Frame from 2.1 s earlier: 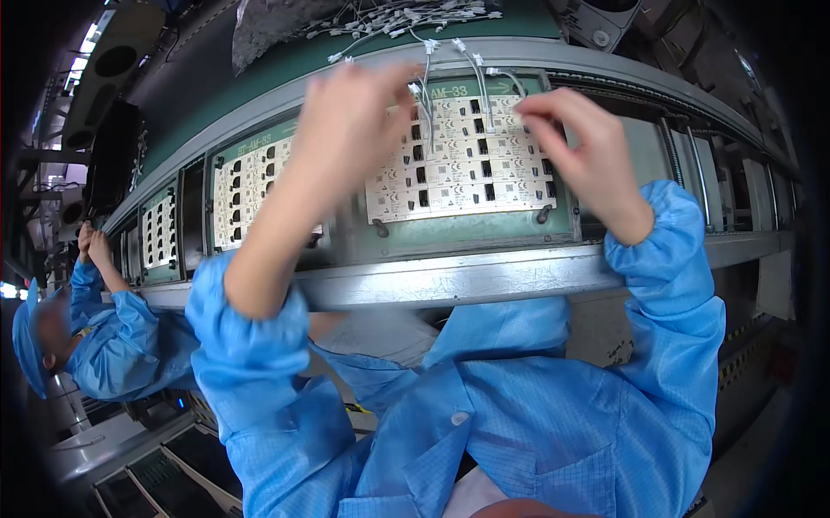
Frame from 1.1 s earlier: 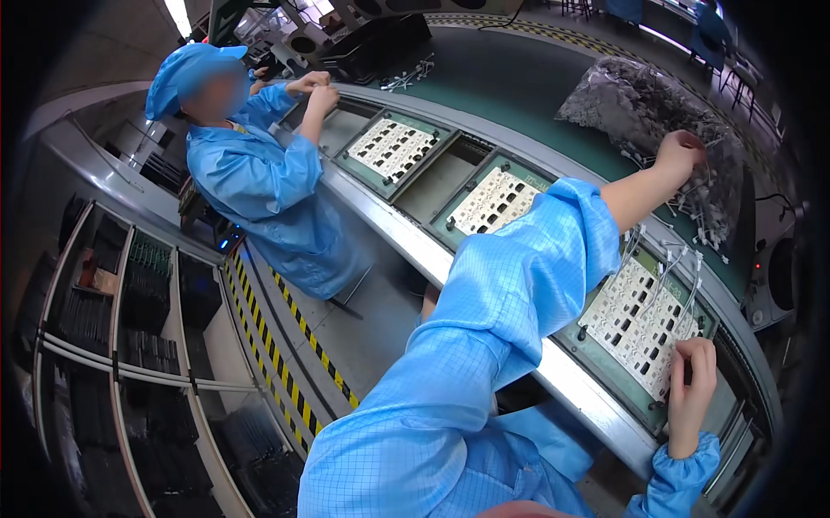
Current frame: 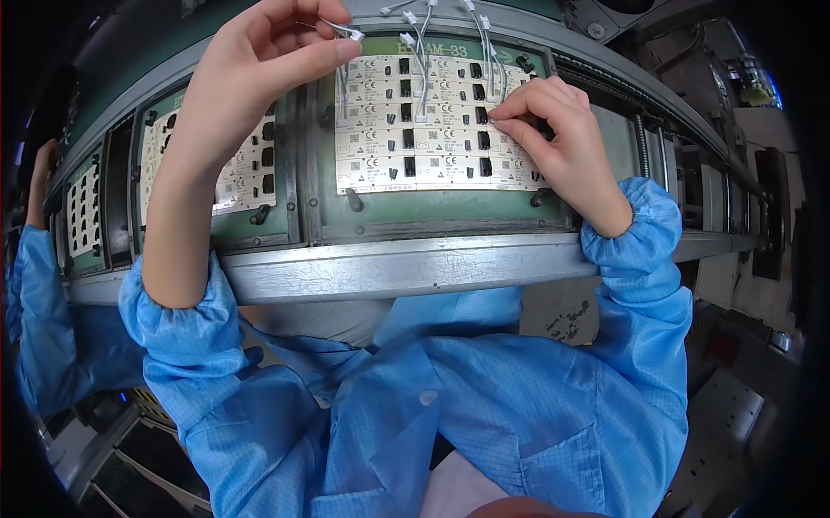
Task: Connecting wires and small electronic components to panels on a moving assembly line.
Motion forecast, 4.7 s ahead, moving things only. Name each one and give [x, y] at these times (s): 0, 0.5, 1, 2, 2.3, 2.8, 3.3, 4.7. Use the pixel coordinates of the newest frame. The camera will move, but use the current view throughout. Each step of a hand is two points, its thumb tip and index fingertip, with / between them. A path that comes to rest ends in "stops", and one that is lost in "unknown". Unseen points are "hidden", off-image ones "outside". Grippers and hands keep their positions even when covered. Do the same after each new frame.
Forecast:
gray wire with white connectors: [324, 25] [323, 59] [305, 53] [320, 93] [326, 91] [325, 95] [328, 93] [330, 100]
left hand: [361, 37]/outside [339, 68]/[349, 52] [279, 131]/[284, 103] [326, 140]/[328, 133] [325, 142]/[325, 131] [321, 142]/[328, 134] [329, 151]/[333, 141] outside
right hand: [506, 124]/[507, 117] [533, 148]/[511, 133] [398, 8]/outside [543, 13]/[550, 8] [554, 15]/[559, 8] [558, 15]/[560, 8] [564, 14]/[564, 6] [447, 133]/[447, 125]

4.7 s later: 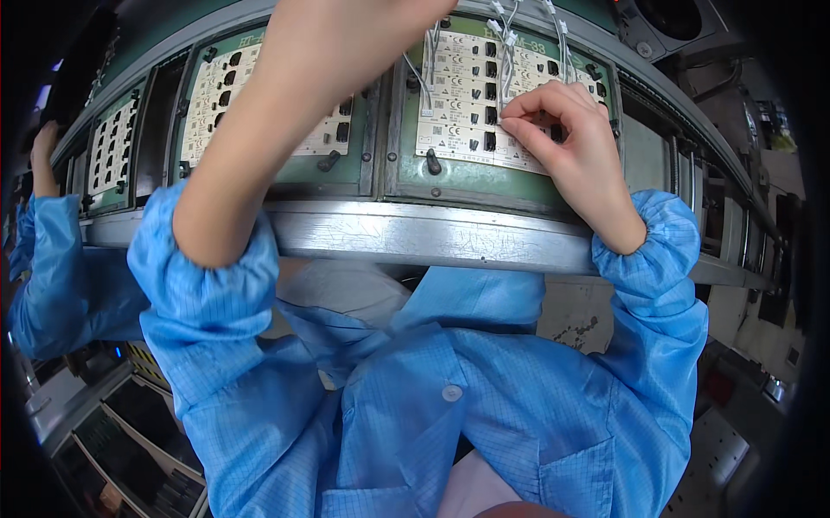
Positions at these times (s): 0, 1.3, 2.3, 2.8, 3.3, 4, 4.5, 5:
gray wire with white connectors: [506, 78] [515, 78] [533, 87] stops
gray wire with white connectors: hidden [432, 82] [437, 86] [440, 94] [426, 94] [449, 49] stops
gray wire with white connectors: hidden hidden hidden hidden hidden [608, 89] [590, 103] [589, 104]
left hand: outside [416, 119]/[420, 114] [401, 149]/[405, 139] [405, 148]/[409, 134] [400, 150]/[407, 138] outside outside outside
right hand: [515, 123]/[515, 116] [527, 125]/[526, 118] outside unknown

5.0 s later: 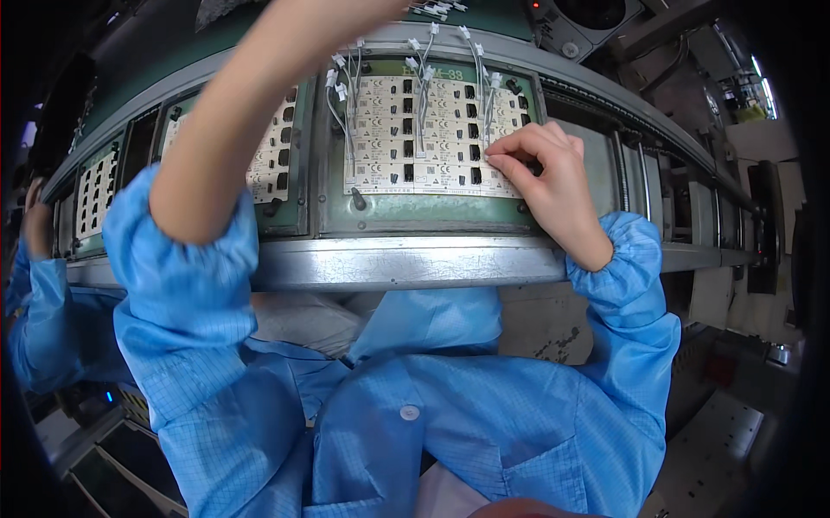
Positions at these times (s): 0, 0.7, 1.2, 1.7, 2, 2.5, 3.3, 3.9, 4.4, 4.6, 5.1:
gray wire with white connectors: hidden [430, 117] [431, 111] [434, 116] [437, 120] [439, 131] [424, 132] [425, 127] [416, 129] [427, 132] [429, 134]
left hand: outside [431, 182]/[432, 169] [434, 170]/[436, 159] [430, 173]/[433, 167] [432, 179]/[435, 173] [418, 185]/[423, 180] [398, 177]/[399, 171] [400, 172]/[400, 167] [386, 176]/[390, 173] [399, 179]/[398, 175] [414, 202]/[413, 186]
right hand: [492, 159]/[493, 156] [503, 164]/[498, 156] [509, 157]/[502, 150] [510, 158]/[502, 150] [513, 176]/[500, 159] [443, 9]/[435, 3] outside [573, 9]/[563, 2] [568, 74]/[568, 54] [563, 118]/[571, 113] [506, 177]/[501, 163]

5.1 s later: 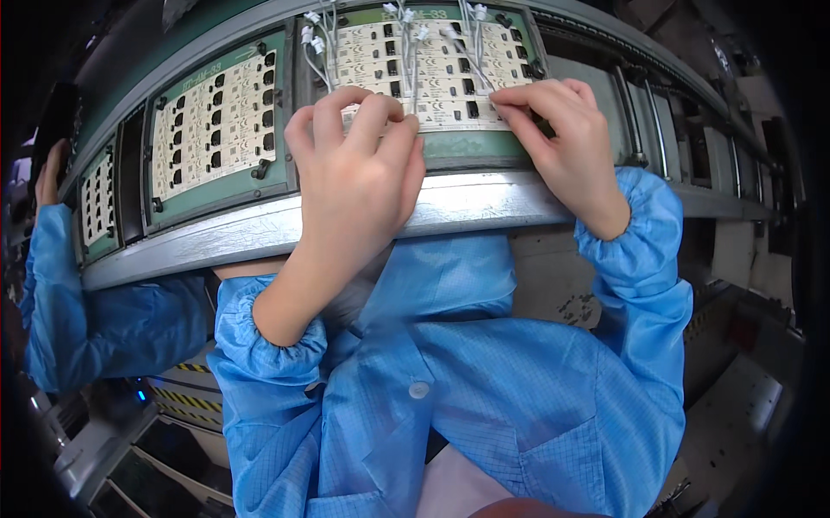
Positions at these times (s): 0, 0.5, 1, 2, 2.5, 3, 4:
gray wire with white connectors: [415, 73] [396, 72] [393, 66] hidden hidden hidden [427, 75]
gray wire with white connectors: [472, 62] [481, 69] [475, 68] [483, 77] stops
left hand: [409, 144]/[405, 127] [419, 147]/[414, 128] [419, 147]/[407, 130] [457, 10]/outside [443, 6]/outside [458, 13]/[452, 1] [452, 15]/[463, 4]
right hand: [507, 111]/[499, 97] [508, 119]/[508, 111] [524, 128]/[497, 110] outside [506, 8]/[503, 5] [501, 6]/[496, 4] [519, 22]/[515, 13]

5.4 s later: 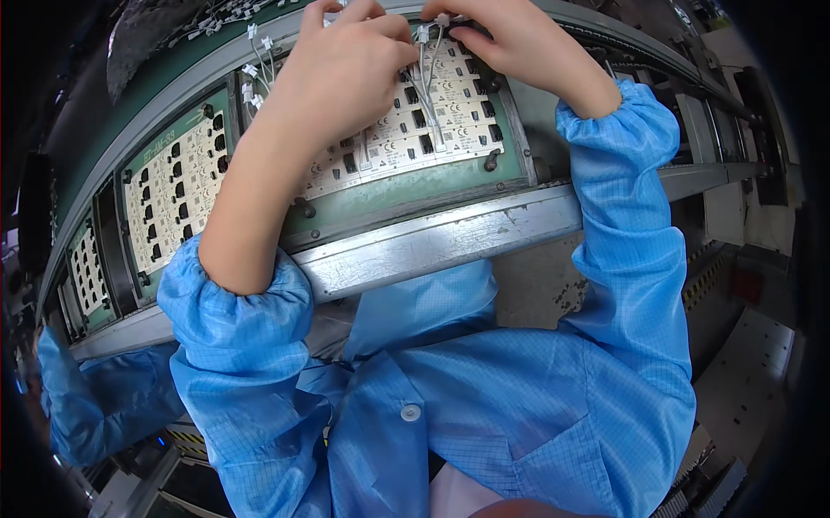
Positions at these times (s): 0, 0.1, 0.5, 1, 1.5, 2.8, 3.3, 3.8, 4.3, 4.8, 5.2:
left hand: [392, 67]/[404, 63] [389, 74]/[398, 68] [381, 94]/[409, 74] [324, 30]/[307, 23] [369, 27]/[380, 11] [287, 66]/[283, 47] [276, 72]/[284, 48] [334, 50]/[340, 29] [329, 58]/[333, 43] [241, 66]/[252, 42] [113, 249]/[109, 224]
right hand: [458, 26]/[441, 20] [454, 27]/[431, 18] [464, 29]/[432, 22] outside [416, 14]/[410, 14] [307, 30]/[297, 28] [323, 31]/[315, 28] [385, 24]/[346, 2] [376, 27]/[343, 9] outside [461, 18]/[432, 5]

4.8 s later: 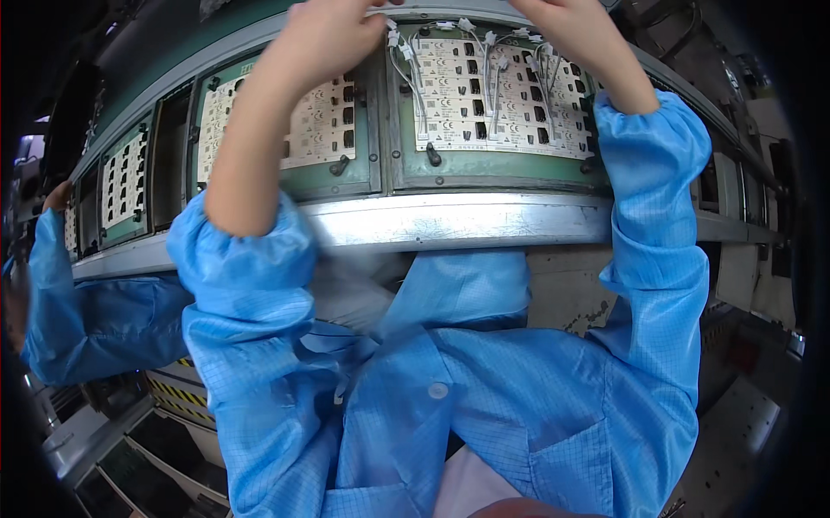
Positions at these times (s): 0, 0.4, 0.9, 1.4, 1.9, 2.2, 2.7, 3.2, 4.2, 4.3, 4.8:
green carrier tray with circuit panel: [501, 98] [501, 98] [501, 98] [501, 98] [501, 98] [508, 105] [515, 109] [516, 105] [528, 99] [548, 108] [485, 95]
left hand: [379, 15]/outside [174, 149]/[178, 122] [164, 187]/[157, 168] [165, 191]/[161, 174] [164, 195]/[163, 180] [162, 194]/[160, 179] [202, 132]/[201, 106] [439, 35]/[455, 21] [345, 10]/outside [241, 52]/[262, 30] [125, 218]/[118, 207]
right hand: outside [579, 43]/[557, 25] [500, 47]/[455, 19] [437, 42]/[410, 42] [561, 51]/[540, 18] [600, 128]/[606, 88] [604, 133]/[617, 94] [606, 132]/[638, 100] [610, 125]/[638, 95] [629, 137]/[657, 114] [513, 125]/[539, 87]

